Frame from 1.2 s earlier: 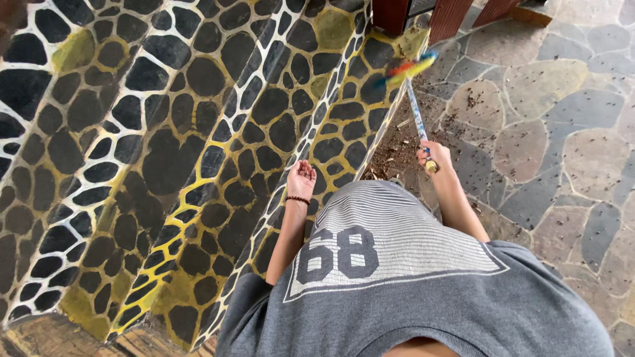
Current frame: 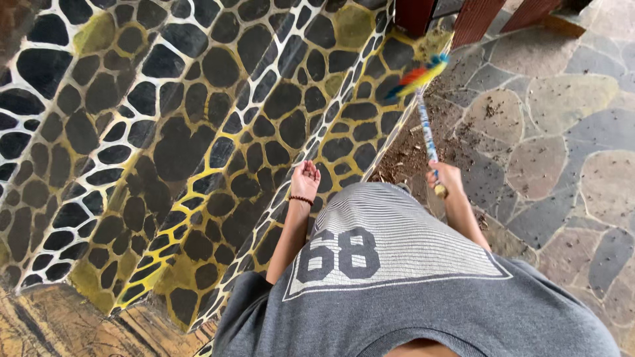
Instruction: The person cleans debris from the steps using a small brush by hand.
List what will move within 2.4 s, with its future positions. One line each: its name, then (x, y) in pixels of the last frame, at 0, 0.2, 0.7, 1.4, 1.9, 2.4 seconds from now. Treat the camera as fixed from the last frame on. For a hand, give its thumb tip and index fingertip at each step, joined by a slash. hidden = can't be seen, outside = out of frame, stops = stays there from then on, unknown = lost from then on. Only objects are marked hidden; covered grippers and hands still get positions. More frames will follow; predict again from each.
small broom with multicolored bristles: (425, 117) (396, 80) (361, 47) (410, 60) (387, 110) (383, 120)
right hand: (431, 161)/(430, 164) (415, 142)/(412, 143) (385, 76)/(386, 82) (417, 107)/(416, 112) (414, 144)/(411, 149) (411, 156)/(409, 157)

